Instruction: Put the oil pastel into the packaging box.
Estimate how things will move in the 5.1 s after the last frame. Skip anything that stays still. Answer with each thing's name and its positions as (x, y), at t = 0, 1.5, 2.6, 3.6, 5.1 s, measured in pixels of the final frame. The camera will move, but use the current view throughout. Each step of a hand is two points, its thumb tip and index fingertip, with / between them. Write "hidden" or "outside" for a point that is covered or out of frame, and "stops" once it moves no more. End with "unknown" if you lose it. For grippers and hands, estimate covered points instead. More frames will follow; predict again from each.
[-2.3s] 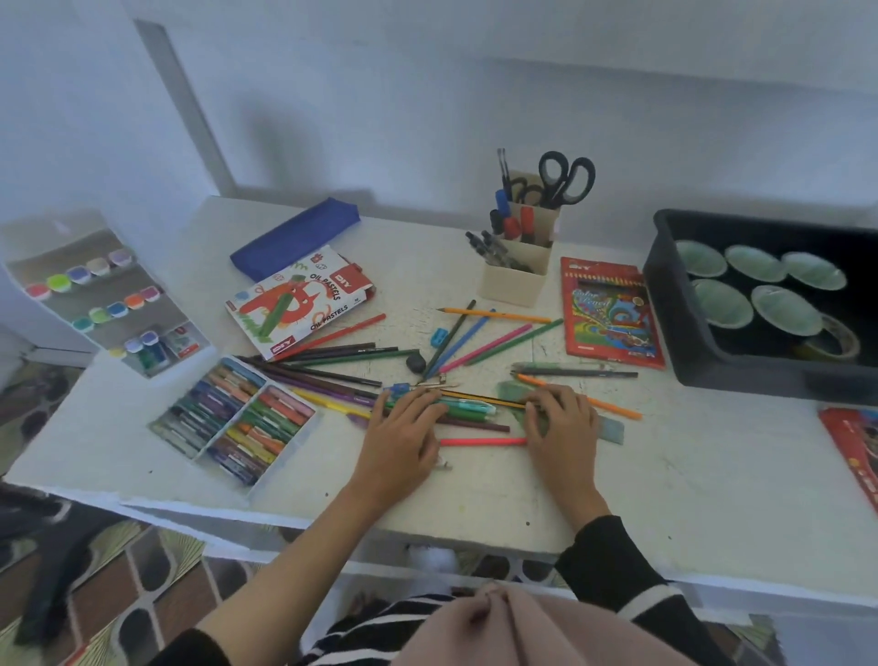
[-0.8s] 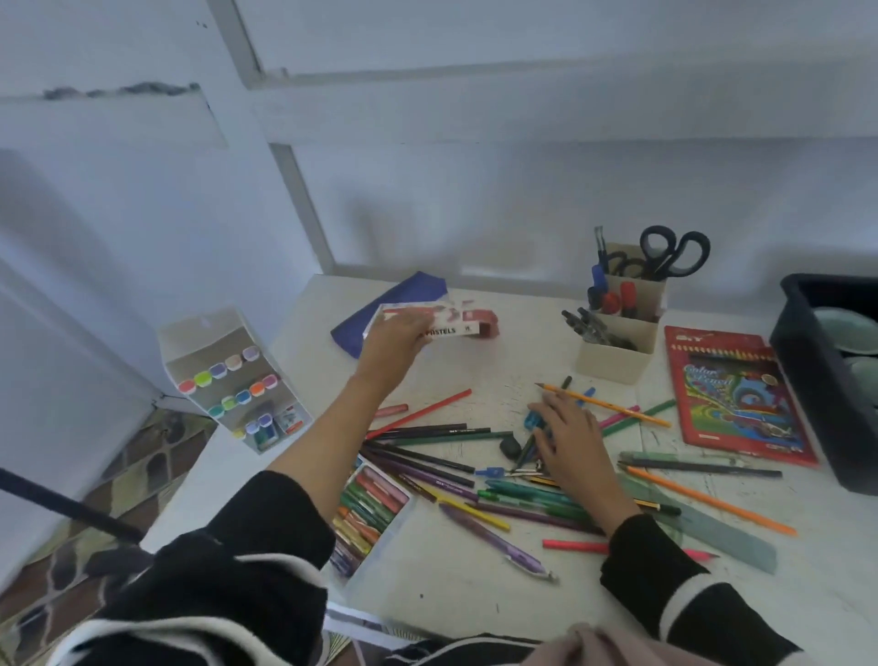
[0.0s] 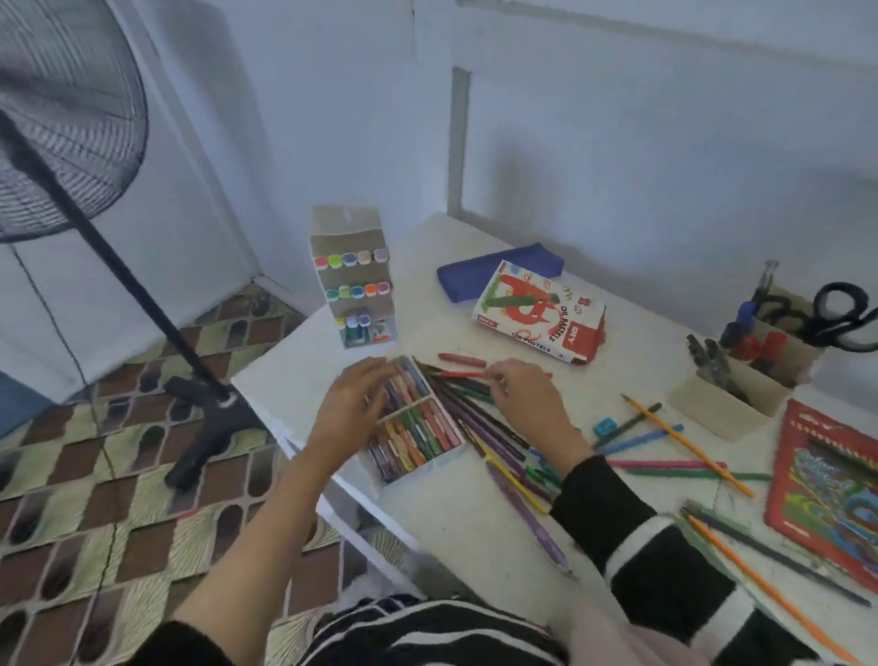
red and white oil pastel box: (539, 313) (539, 313) (539, 313) (543, 317) outside
left hand: (378, 391)/(390, 372) (340, 413)/(338, 377) (656, 438)/(684, 446) (554, 314)/(559, 277) outside
right hand: (492, 376)/(482, 372) (357, 451)/(383, 430) (840, 514)/(833, 522) (608, 405)/(593, 392) outside

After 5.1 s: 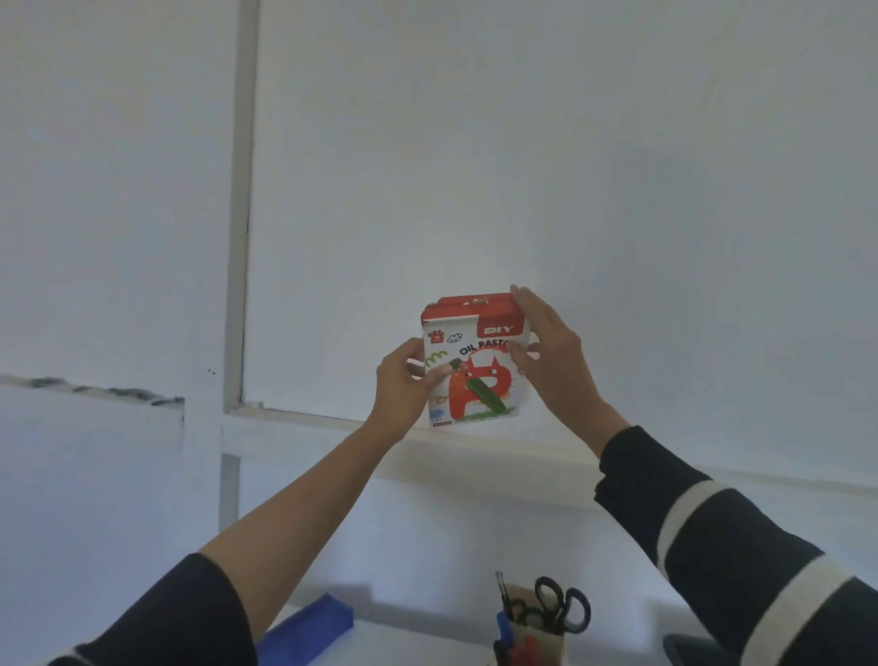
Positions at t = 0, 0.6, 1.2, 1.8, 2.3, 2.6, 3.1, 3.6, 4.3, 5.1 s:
red and white oil pastel box: (475, 360) (492, 371) (470, 519) outside outside outside outside outside outside outside
left hand: (449, 357)/(443, 346) (470, 373)/(459, 366) (457, 528)/(451, 489) outside outside outside outside outside outside outside
right hand: (507, 340)/(513, 291) (497, 364)/(518, 326) (426, 541)/(476, 440) outside outside outside outside outside outside outside

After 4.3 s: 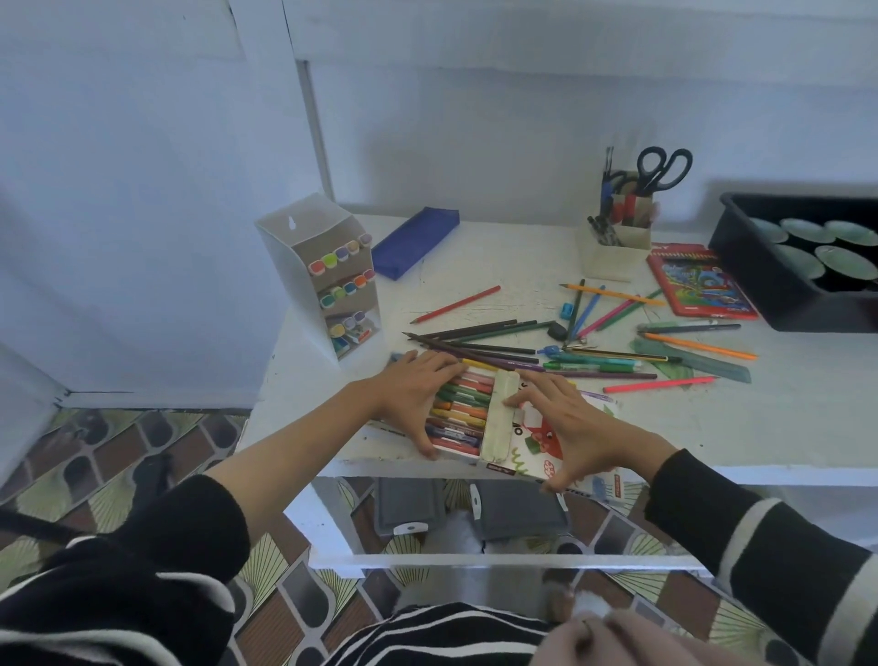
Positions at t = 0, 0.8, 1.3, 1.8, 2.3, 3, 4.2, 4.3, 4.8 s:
red and white oil pastel box: (549, 435) (534, 438) (486, 428) (441, 360) (425, 350) (427, 353) (524, 325) (570, 312) (862, 397)
white tray of oil pastels: (442, 405) (463, 416) (449, 372) (431, 315) (419, 320) hidden hidden hidden hidden
left hand: (444, 451)/(466, 360) (457, 463)/(461, 355) (454, 372)/(442, 346) (417, 361)/(414, 291) (397, 330)/(408, 289) (404, 312)/(403, 296) (473, 279)/(475, 268) (516, 263)/(519, 252) (792, 344)/(792, 342)
right hand: (530, 485)/(507, 397) (516, 488)/(488, 401) (469, 469)/(452, 384) (425, 358)/(466, 301) (446, 323)/(454, 298) (442, 307)/(448, 284) (554, 293)/(596, 259) (584, 313)/(635, 267) (787, 409)/outside

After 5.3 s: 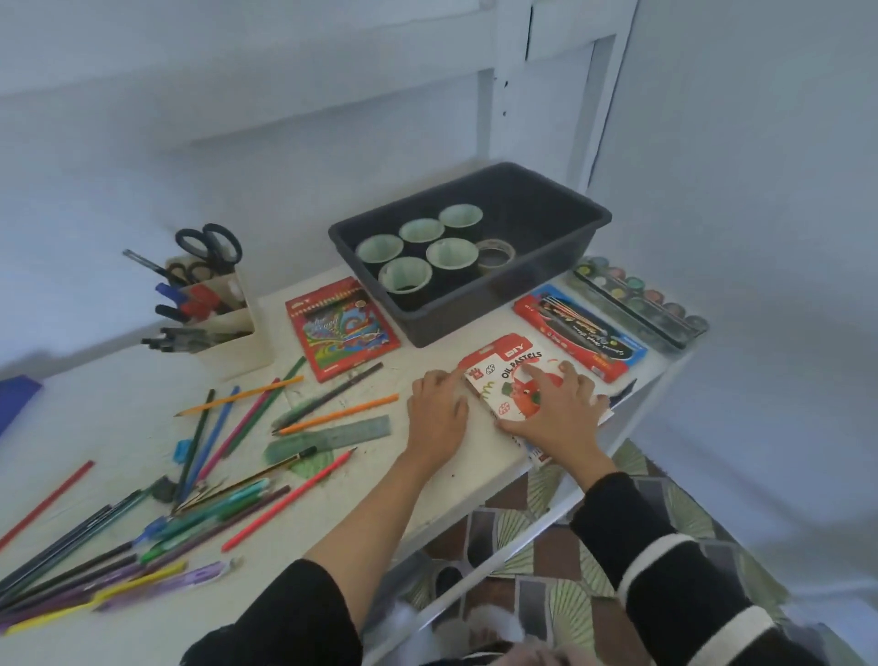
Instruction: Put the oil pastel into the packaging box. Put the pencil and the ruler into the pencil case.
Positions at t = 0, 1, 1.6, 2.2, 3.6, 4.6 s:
red and white oil pastel box: (528, 394) (472, 362) stops
blue mesh pencil case: (14, 401) (14, 401) outside (43, 436) (65, 362) (122, 359)
left hand: (462, 391)/(459, 364) (291, 413)/(311, 398) outside outside outside (41, 416)/(40, 386)
right hand: (496, 416)/(527, 362) (393, 407)/(380, 393) (84, 448)/(57, 430) (92, 450)/(72, 428) outside (19, 283)/outside

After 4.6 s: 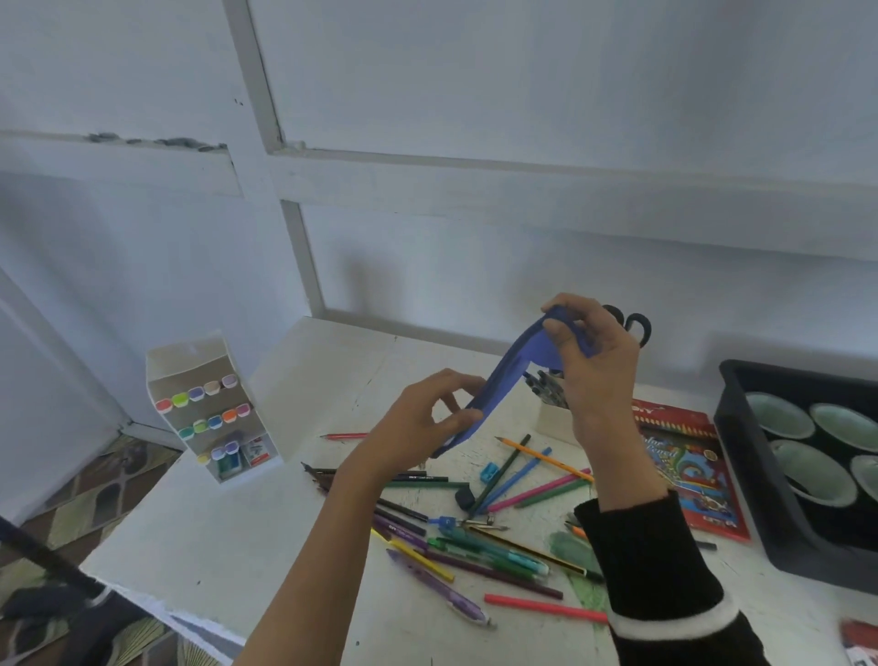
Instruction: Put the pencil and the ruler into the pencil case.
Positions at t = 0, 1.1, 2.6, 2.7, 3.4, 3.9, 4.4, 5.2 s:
blue mesh pencil case: (505, 378) (357, 524) (239, 561) (238, 560) (268, 540) (265, 549) stops
green mechanical pencil: (479, 558) (479, 558) (479, 558) (479, 558) (458, 544) (321, 498) (310, 516) (292, 544)
teal mechanical pencil: (498, 549) (498, 549) (498, 549) (498, 549) (498, 549) (498, 549) (471, 534) (309, 473)
left hand: (477, 411)/(488, 389) (307, 494)/(299, 547) (255, 525)/(262, 549) (257, 525)/(263, 549) (298, 499)/(303, 527) (293, 507)/(290, 541) (285, 511)/(287, 545) (272, 504)/(283, 540)
right hand: (545, 323)/(545, 301) (405, 505)/(400, 464) (326, 531)/(301, 524) (355, 519)/(332, 509) (477, 549)/(477, 545) (338, 499)/(338, 495) (461, 531)/(462, 524) (330, 470)/(312, 458)

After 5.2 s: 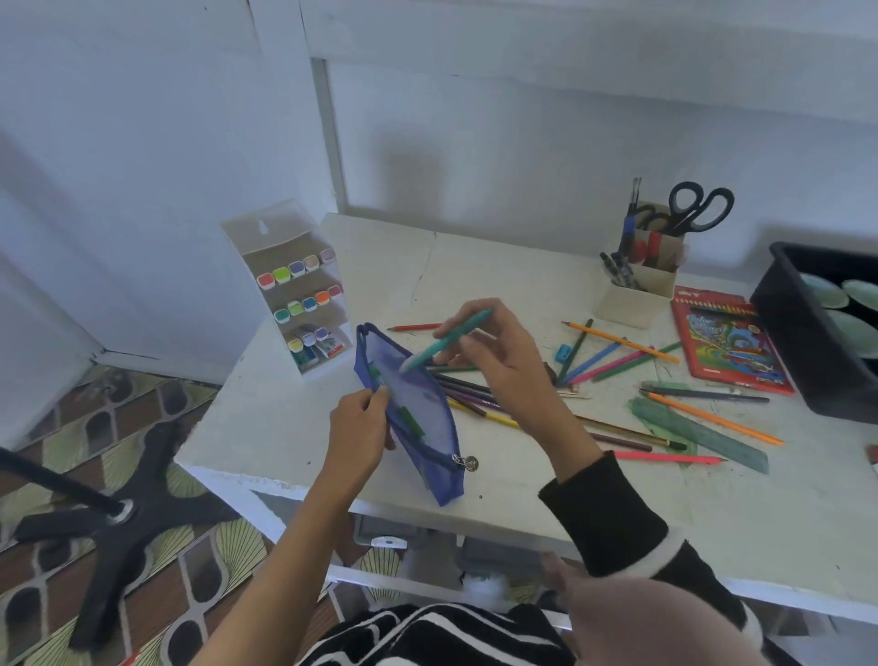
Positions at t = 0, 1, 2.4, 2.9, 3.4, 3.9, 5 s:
blue mesh pencil case: (410, 411) (412, 410) (407, 416) (411, 414) (409, 414) (410, 415) (612, 455)
teal mechanical pencil: (446, 341) hidden (375, 392) (380, 392) (378, 391) (388, 393) outside
metal compass with blue top: hidden (507, 356) (403, 419) (406, 417) (407, 419) hidden (643, 469)
small black eraser: (550, 372) hidden hidden hidden hidden hidden (596, 448)
left hand: (377, 385)/(390, 418) (381, 384)/(390, 414) (370, 384)/(383, 414) (374, 386)/(386, 410) (371, 384)/(385, 403) (371, 388)/(389, 408) (567, 445)/(599, 466)
right hand: (465, 338)/(453, 324) (513, 346)/(512, 343) (406, 400)/(400, 379) (436, 342)/(432, 346) (564, 347)/(556, 341) (412, 407)/(395, 370) (696, 434)/(690, 419)

